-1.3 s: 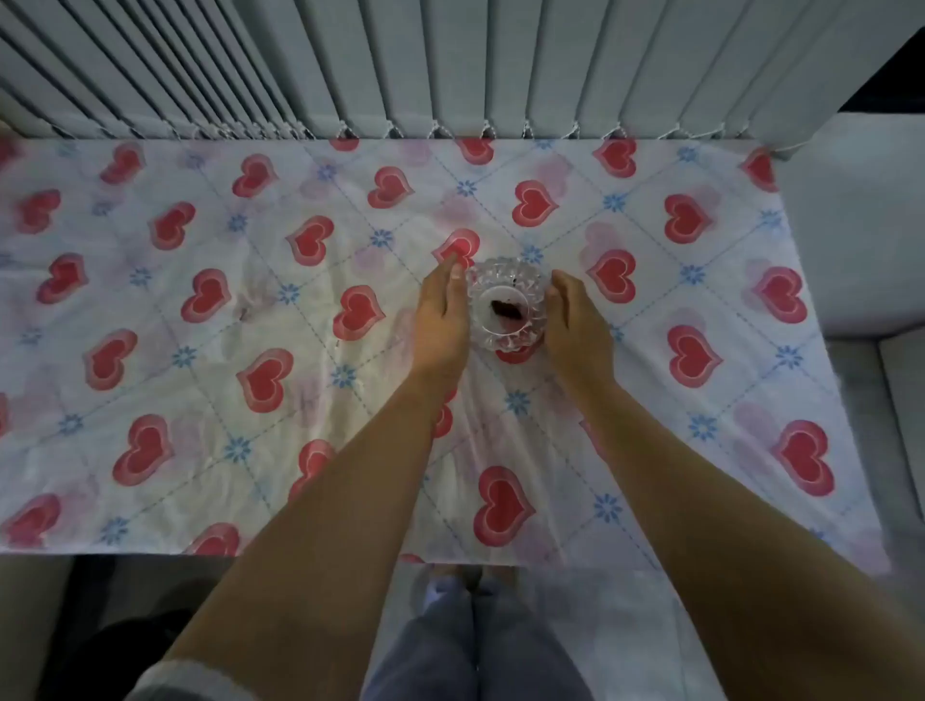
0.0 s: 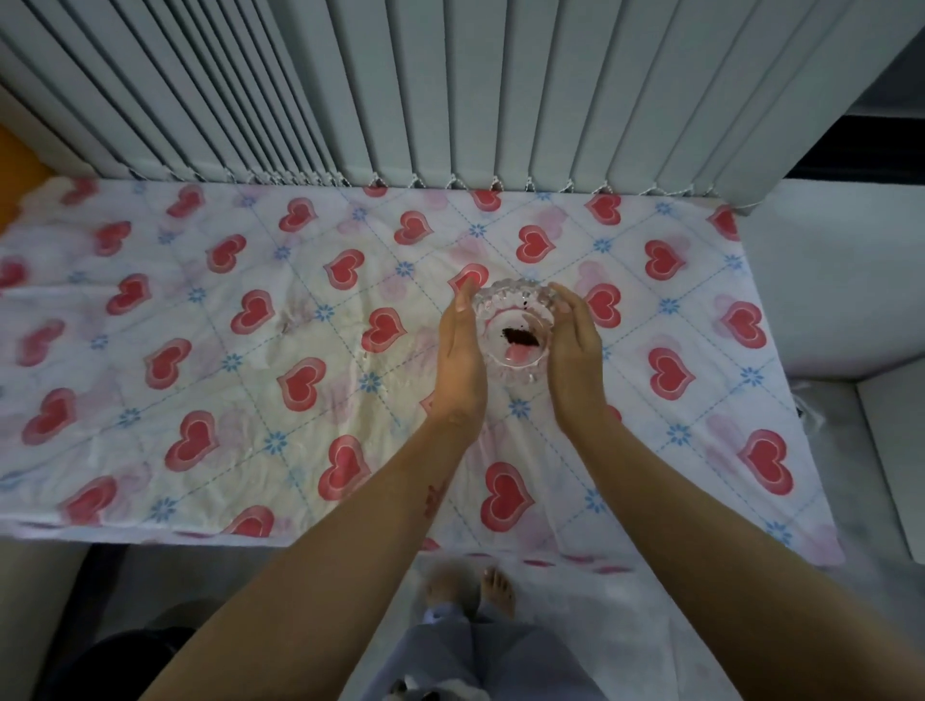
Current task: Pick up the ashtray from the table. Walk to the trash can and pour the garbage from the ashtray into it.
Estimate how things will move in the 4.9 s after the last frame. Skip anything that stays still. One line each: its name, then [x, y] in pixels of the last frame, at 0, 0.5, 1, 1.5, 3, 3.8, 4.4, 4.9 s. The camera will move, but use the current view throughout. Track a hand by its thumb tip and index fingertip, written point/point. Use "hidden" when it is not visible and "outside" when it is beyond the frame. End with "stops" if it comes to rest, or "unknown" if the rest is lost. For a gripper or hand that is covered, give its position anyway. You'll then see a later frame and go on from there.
clear glass ashtray: [515, 327] [462, 356] [258, 485] outside outside [132, 677] [126, 683] [139, 669]
left hand: [461, 293]/[471, 276] [402, 326]/[424, 297] [147, 493]/[188, 441] outside outside outside stops
right hand: [561, 302]/[546, 287] [511, 316]/[488, 299] [294, 421]/[265, 402] outside [89, 684]/[78, 685] [110, 661]/[97, 662] [99, 673]/[90, 672] [114, 659]/[104, 659]

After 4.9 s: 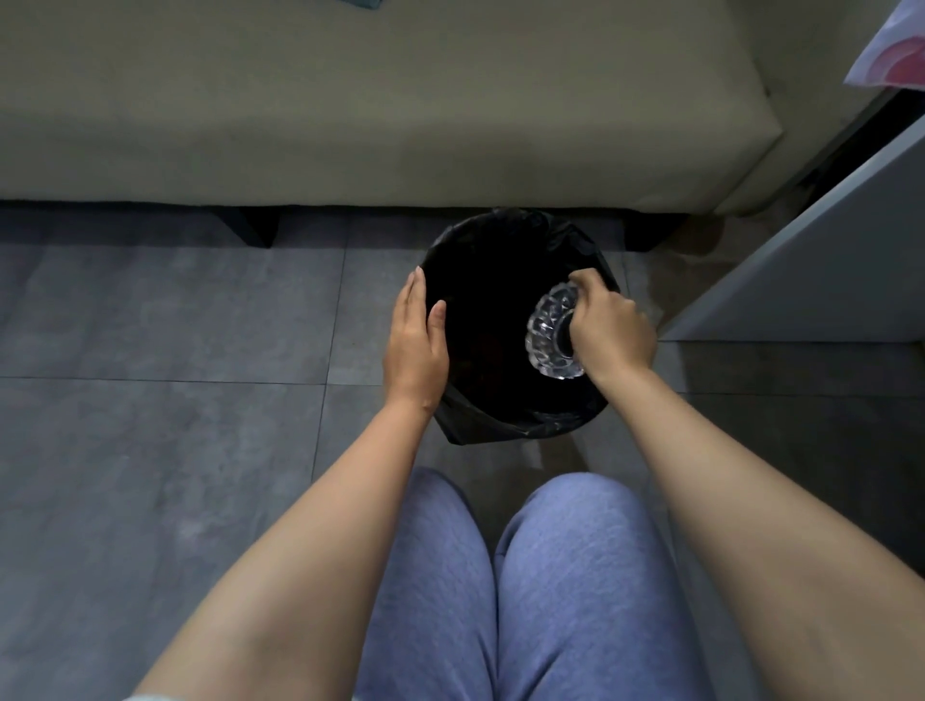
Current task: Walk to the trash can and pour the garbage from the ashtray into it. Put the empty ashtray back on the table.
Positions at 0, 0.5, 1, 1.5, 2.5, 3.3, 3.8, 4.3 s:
clear glass ashtray: [559, 331] [562, 327] [554, 326] [527, 316] hidden hidden hidden hidden
left hand: [434, 300]/[411, 267] [422, 306]/[397, 275] [409, 315]/[383, 287] [472, 267]/[485, 256] unknown

